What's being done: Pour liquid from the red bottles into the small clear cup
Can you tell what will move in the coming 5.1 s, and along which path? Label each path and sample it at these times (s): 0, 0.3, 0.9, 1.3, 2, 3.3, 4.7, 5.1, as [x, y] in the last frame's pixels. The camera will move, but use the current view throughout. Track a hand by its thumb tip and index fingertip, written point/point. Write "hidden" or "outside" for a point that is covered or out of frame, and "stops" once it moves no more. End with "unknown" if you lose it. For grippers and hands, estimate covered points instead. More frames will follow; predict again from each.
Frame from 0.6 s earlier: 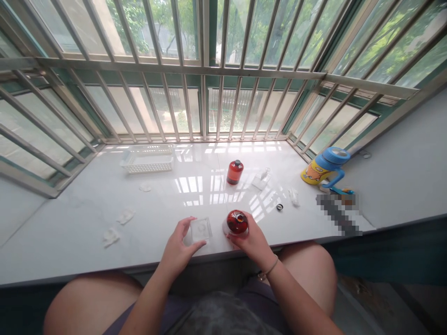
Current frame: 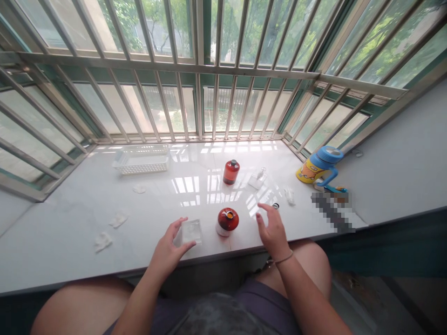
clear square bottle: [191, 232] [191, 233] [191, 233] [191, 235] [185, 238] [187, 241] [188, 231] [189, 233]
white pump top: [289, 195] [289, 196] [284, 191] [198, 240] [190, 232] [189, 237] [186, 227] [187, 227]
right hand: [259, 215]/[259, 205] [287, 195]/[291, 194] [284, 193]/[287, 187] [203, 245]/[198, 239] [192, 236]/[188, 217] [195, 248]/[200, 221] [227, 244]/[220, 232] [274, 203]/[279, 200]

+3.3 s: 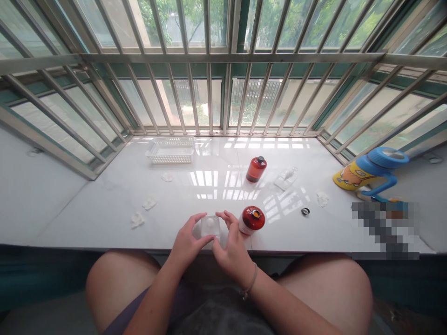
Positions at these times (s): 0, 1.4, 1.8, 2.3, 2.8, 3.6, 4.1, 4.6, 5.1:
clear square bottle: [209, 231] [211, 222] [214, 224] stops
white pump top: [214, 228] [210, 218] stops
black bottle cap: [305, 211] [305, 211] [306, 209] [296, 209] [259, 213] stops
left hand: [212, 235]/[205, 215] [213, 227]/[203, 209] [220, 234]/[209, 216] [267, 234]/[258, 206] [265, 225]/[256, 202] [269, 226]/[257, 201] [266, 224]/[257, 200] [265, 224]/[256, 200] [267, 225]/[252, 198]
right hand: [218, 239]/[224, 214] [253, 242]/[248, 229] [304, 207]/[309, 204] [291, 207]/[292, 208] [257, 216]/[262, 219] [265, 221]/[271, 219] [267, 218]/[273, 210] [256, 215]/[268, 215] [258, 217]/[267, 216]

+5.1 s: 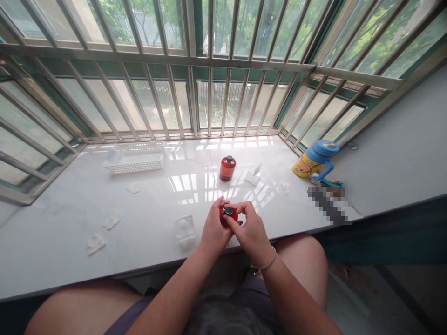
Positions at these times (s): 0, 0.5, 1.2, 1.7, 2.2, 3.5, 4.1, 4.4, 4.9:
clear square bottle: [185, 232] [185, 232] [185, 232] [205, 215] [244, 191] [241, 196] stops
red bottle with white label: [228, 217] [229, 216] [273, 194] [289, 191] stops
dark red bottle: [227, 168] [227, 168] [227, 168] [227, 168] [227, 168] [197, 190] [169, 220] stops
clear square bottle: [253, 177] [253, 177] [253, 177] [253, 177] [253, 177] [247, 161] [199, 210] [196, 205] [196, 205]
white pump top: [183, 225] [183, 225] [183, 225] [203, 212] [245, 186] [244, 190] stops
black bottle cap: [228, 211] [229, 211] [279, 186] [297, 183] stops
black bottle cap: [230, 159] [230, 159] [230, 159] [230, 159] [230, 159] [194, 182] [160, 216] stops
white pump top: [258, 169] [258, 169] [258, 169] [258, 169] [258, 169] [258, 159] [205, 201] stops
left hand: [238, 222]/[223, 198] [234, 223]/[223, 197] [185, 237]/[170, 208] [210, 224]/[203, 205] [250, 199]/[242, 182] [205, 194]/[201, 181] [176, 220]/[178, 207] [175, 216]/[180, 211] [176, 216]/[180, 215]
right hand: [229, 216]/[236, 214] [227, 217]/[232, 208] [267, 194]/[284, 180] [285, 189]/[302, 177] [272, 199]/[279, 191] [256, 159]/[259, 153] [207, 203]/[202, 197] [210, 211]/[203, 197] [179, 227]/[168, 220]

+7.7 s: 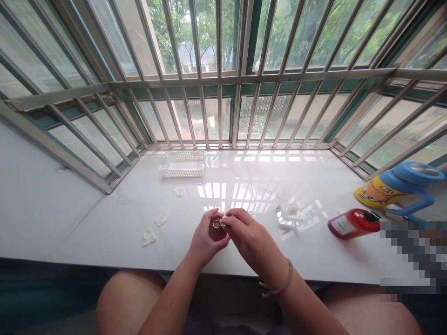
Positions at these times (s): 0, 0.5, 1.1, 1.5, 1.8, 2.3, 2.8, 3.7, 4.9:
clear square bottle: [246, 221] [246, 221] [251, 221] [256, 240] [255, 246] stops
black bottle cap: [223, 222] [291, 237] [298, 239] stops
white pump top: [248, 217] [248, 217] [251, 216] [255, 236] [258, 240] [263, 243] [263, 244] [263, 242] [281, 240]
left hand: [229, 236]/[217, 211] [226, 232]/[212, 209] [252, 260]/[251, 241] [255, 253]/[252, 227] [259, 253]/[256, 232] [258, 255]/[252, 229] [260, 256]/[255, 231] stops
right hand: [234, 228]/[222, 226] [289, 240]/[291, 242] [248, 223]/[253, 211] [252, 241]/[258, 231] [258, 244]/[263, 241] [251, 244]/[261, 237] [260, 246]/[262, 237] [267, 254]/[264, 236] [268, 243]/[278, 229]

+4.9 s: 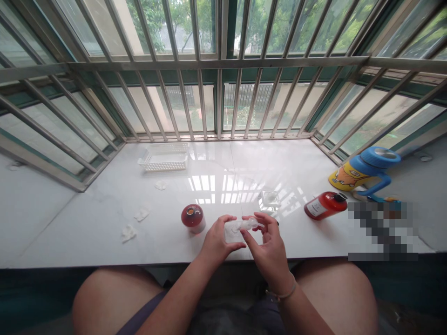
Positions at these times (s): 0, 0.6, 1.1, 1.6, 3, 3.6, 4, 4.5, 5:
dark red bottle: [193, 219] [193, 219] [193, 219] [193, 219] [230, 264] [245, 263] [245, 269] [265, 253] [271, 240]
clear square bottle: [233, 233] [235, 233] [237, 233] [241, 228] [241, 228] [241, 228] [241, 228] [241, 228] [235, 233]
white pump top: [245, 225] [302, 221] [309, 223] stops
left hand: [242, 244]/[233, 219] [243, 245]/[233, 219] [242, 244]/[234, 218] [213, 236]/[202, 221] [247, 295]/[241, 237] [250, 299]/[253, 241] [264, 300]/[257, 248] [239, 249]/[224, 208] [235, 245]/[230, 220]
right hand: [245, 230]/[255, 215] [297, 222]/[305, 218] [306, 222]/[311, 221] [293, 228]/[292, 222] [230, 294]/[233, 238] [229, 285]/[234, 243] [235, 283]/[245, 242] [249, 264]/[267, 236] [262, 247]/[273, 225]

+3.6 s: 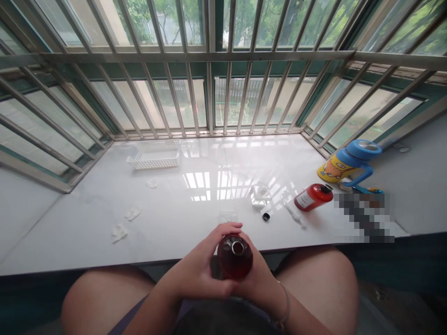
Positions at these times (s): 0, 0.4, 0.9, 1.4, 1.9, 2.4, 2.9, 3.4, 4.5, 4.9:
dark red bottle: [235, 256] [235, 261] [255, 245] [261, 233] [248, 234] [247, 234] [245, 234] [244, 232] [242, 229] [242, 227]
clear square bottle: [228, 219] [228, 219] [228, 219] [222, 226] [214, 236] [214, 237] [212, 239] [210, 239] [204, 237] [205, 237]
left hand: [238, 289]/[242, 234] [253, 289]/[246, 240] [231, 243]/[215, 203] [227, 239]/[222, 215] [222, 247]/[218, 219] [223, 250]/[220, 221] [221, 251]/[219, 223] [220, 252]/[218, 222] [220, 251]/[218, 219] [220, 250]/[217, 218]
right hand: [219, 278]/[225, 237] [226, 275]/[235, 236] [240, 256]/[257, 229] [253, 239]/[264, 218] [253, 240]/[250, 219] [255, 238]/[247, 219] [256, 237]/[241, 218] [259, 236]/[240, 218] [258, 231]/[236, 214] [259, 230]/[237, 213]

